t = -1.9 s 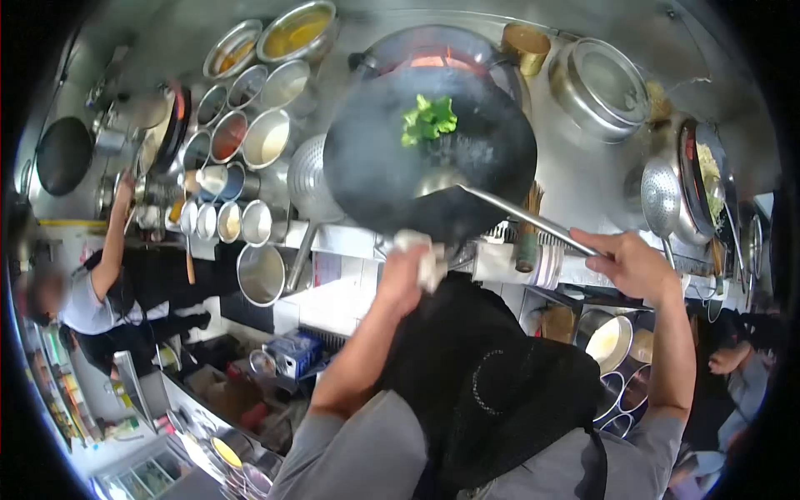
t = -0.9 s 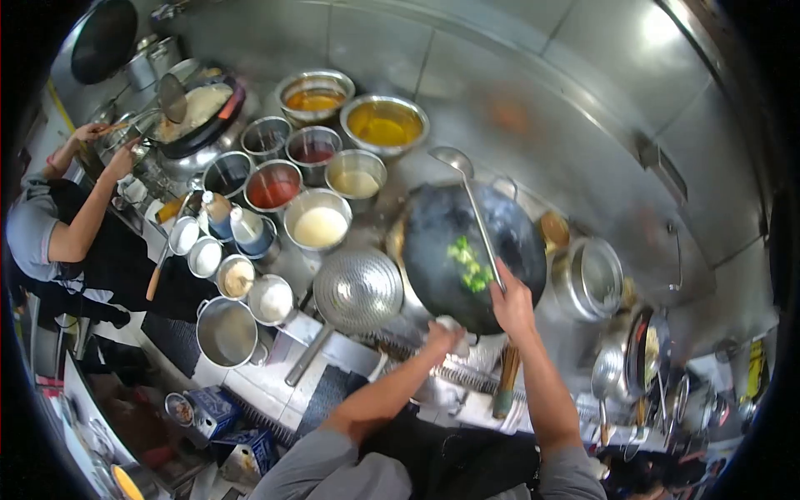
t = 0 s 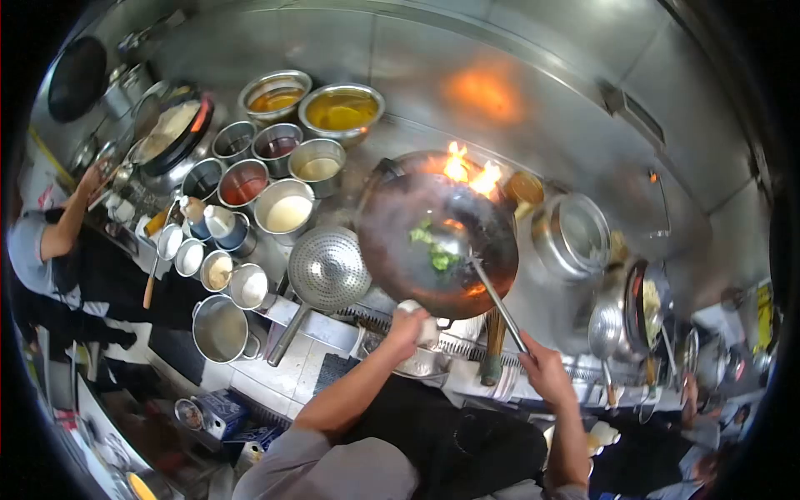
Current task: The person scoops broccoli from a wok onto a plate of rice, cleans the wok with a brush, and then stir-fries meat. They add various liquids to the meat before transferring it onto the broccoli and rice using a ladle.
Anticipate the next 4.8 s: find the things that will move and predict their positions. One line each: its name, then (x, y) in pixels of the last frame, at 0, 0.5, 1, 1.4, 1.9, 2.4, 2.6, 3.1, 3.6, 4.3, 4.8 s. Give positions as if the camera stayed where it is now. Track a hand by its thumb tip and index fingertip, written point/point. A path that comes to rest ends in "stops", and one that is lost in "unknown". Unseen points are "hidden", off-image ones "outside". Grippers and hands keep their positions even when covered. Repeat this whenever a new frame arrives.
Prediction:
black wok: (438, 241) (420, 282) (428, 272) (437, 249) (434, 272) (442, 226) stops
steel ladle with wooden handle: (492, 294) (509, 346) (497, 311) (518, 277) (448, 321) (456, 332) (444, 336) (320, 373) outside hidden outside
white cloth: (420, 322) (417, 383) (415, 365) (424, 352) (403, 354) (351, 325) (349, 331) (340, 333) stops
broccoli florets: (435, 246) (441, 222) (420, 217) (437, 231) (427, 241) (438, 251) (404, 260) (227, 370) outside outside outside
left hand: (429, 310)/(430, 304) (424, 363)/(422, 356) (422, 353)/(422, 347) (429, 328)/(430, 325) (413, 336)/(413, 334) (358, 324)/(351, 314) (347, 333)/(333, 324) (334, 375)/(301, 369) outside outside outside
right hand: (526, 351)/(527, 328) (546, 385)/(539, 362) (516, 374)/(520, 350) (504, 357)/(521, 331) (464, 337)/(453, 326) (488, 362)/(474, 353) (496, 362)/(486, 381) (385, 374)/(383, 385) outside unknown

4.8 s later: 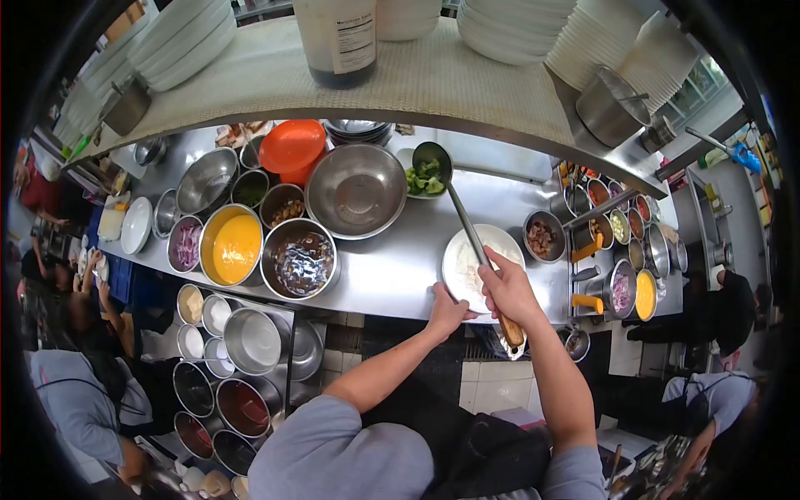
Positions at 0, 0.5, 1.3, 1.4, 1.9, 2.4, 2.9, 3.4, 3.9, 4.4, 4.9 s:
steel ladle with wooden handle: (470, 232) (478, 239) (580, 492) outside outside outside outside outside outside outside outside
white plate of rice: (482, 267) (498, 273) (496, 269) (496, 269) (496, 269) (496, 269) (496, 269) (496, 269) (496, 269) hidden hidden
left hand: (468, 298)/(454, 286) (480, 301)/(468, 294) (484, 411)/(489, 405) (489, 432)/(493, 428) outside outside outside outside outside outside outside
right hand: (482, 268)/(485, 249) (490, 283)/(493, 255) (537, 499)/(556, 480) outside outside outside outside outside outside outside outside

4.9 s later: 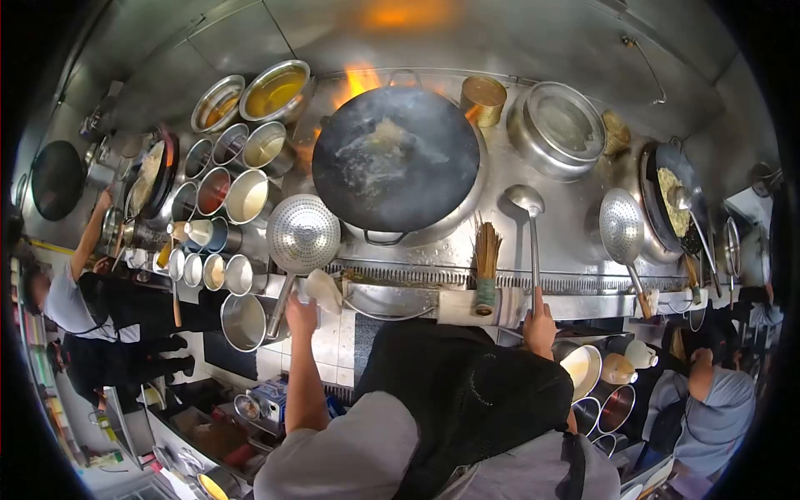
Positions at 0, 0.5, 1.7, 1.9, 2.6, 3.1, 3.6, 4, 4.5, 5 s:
white cloth: (322, 291) (327, 281) (378, 251) stops
bamboo wok brush: (486, 267) (494, 248) (424, 146) (372, 153) (358, 179) (342, 149) (403, 154) (429, 146) (434, 174) (411, 150)
left hand: (314, 296)/(294, 287) (330, 278)/(320, 262) (379, 235)/(380, 227) (378, 233)/(381, 231) (367, 231)/(375, 228) stops
right hand: (528, 311)/(538, 286) (490, 273)/(511, 255) (426, 171)/(434, 153) (376, 169)/(388, 151) (364, 190)/(375, 173) (338, 157)/(346, 151) (412, 171)/(420, 154) (429, 163)/(436, 142) (439, 188)/(446, 180) (417, 165)/(424, 148)

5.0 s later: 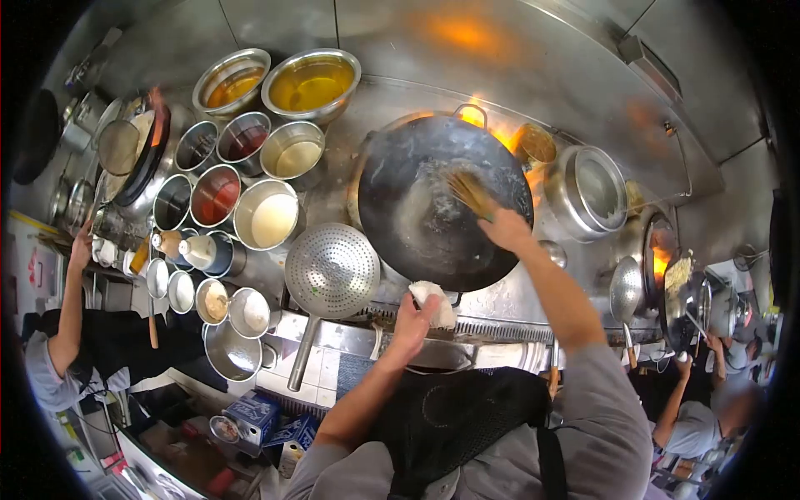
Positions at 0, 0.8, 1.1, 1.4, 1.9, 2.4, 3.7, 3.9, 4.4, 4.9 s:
black wok: (445, 204) (446, 204) (446, 204) (448, 203) (437, 208) (483, 203) (448, 204) (487, 230) (447, 197) (442, 200)
white cloth: (434, 304) (433, 304) (432, 303) (432, 303) (427, 317) (466, 337) (432, 309) (424, 338) (432, 289) (437, 298)
bamboo wok brush: (476, 200) (479, 258) (427, 185) (494, 256) (528, 348) (528, 233) (535, 339) (570, 271) (643, 149) (437, 228)
left hand: (434, 292)/(432, 288) (432, 295)/(429, 288) (433, 290)/(429, 286) (433, 289)/(429, 285) (433, 302)/(419, 291) (477, 330)/(459, 308) (435, 298)/(420, 281) (434, 336)/(411, 312) (433, 279)/(407, 277) (430, 277)/(417, 288)
right hand: (483, 220)/(490, 202) (502, 276)/(499, 249) (430, 209)/(437, 190) (507, 276)/(506, 249) (526, 378)/(546, 355) (561, 263)/(546, 257) (523, 376)/(547, 351) (545, 325)/(565, 300) (638, 184)/(656, 162) (450, 235)/(445, 210)

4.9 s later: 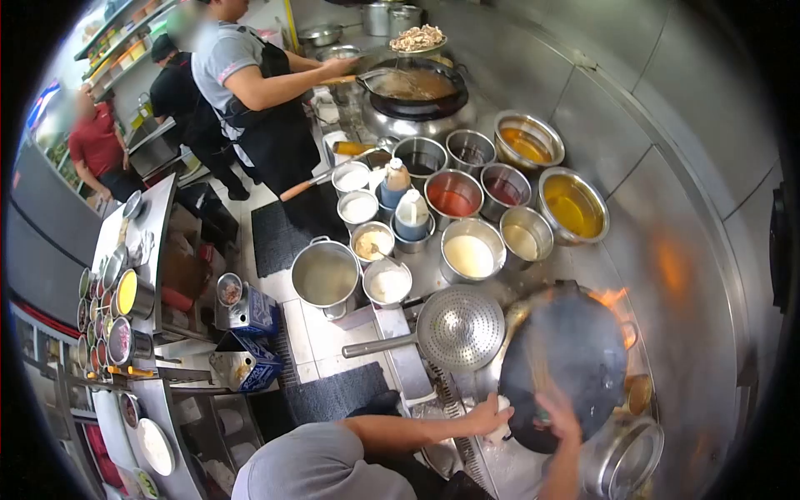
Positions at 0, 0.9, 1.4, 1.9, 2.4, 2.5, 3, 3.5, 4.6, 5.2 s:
steel ladle with wooden handle: outside outside outside outside (577, 488) (608, 470) (574, 254) (588, 387) (499, 471) hidden
white cloth: (499, 419) (484, 419) (417, 386) stops
bamboo wok brush: (541, 381) (519, 386) (531, 489) (487, 480) stops
small steel bowl: (131, 410) (131, 410) (131, 410) (131, 410) (131, 410) (131, 410) (131, 410) (131, 410) (131, 410) (114, 417)
left hand: (514, 403)/(494, 400) (502, 401)/(495, 400) (423, 393)/(426, 372) (399, 382)/(389, 347) (348, 381)/(337, 365) (344, 378)/(335, 365) (311, 344)/(308, 342) (313, 371)/(310, 376) (131, 431)/(132, 433) (120, 424)/(123, 427)
right hand: (548, 394)/(561, 376) (526, 427)/(535, 403) (506, 499)/outside outside (575, 483)/(588, 478) (602, 469)/(620, 463) (562, 260)/(576, 255) (561, 422)/(582, 407) (477, 477)/(477, 474) (474, 474)/(484, 461)

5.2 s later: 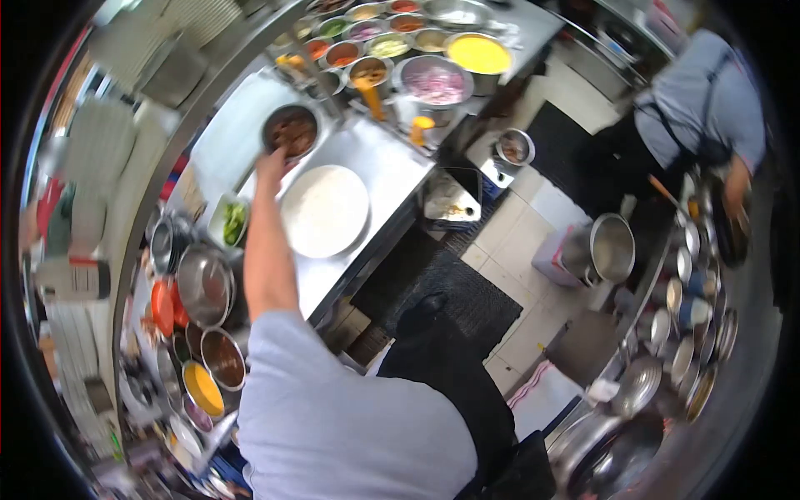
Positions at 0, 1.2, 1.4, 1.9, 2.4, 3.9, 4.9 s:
steel ladle with wooden handle: hidden outside outside (572, 499) (593, 485) (661, 462) outside
small steel bowl: (291, 131) (650, 466) (640, 468) (618, 345) (257, 264) hidden hidden
left hand: (284, 143)/(281, 146) (655, 465)/(657, 464) (647, 469)/(648, 467) (605, 357)/(608, 350) (285, 258)/(282, 273) (506, 284)/(501, 279) (579, 465)/(596, 473)
right hand: (582, 476)/(589, 472) outside outside (560, 499)/outside (599, 476)/(604, 474) (650, 471)/(653, 465) outside

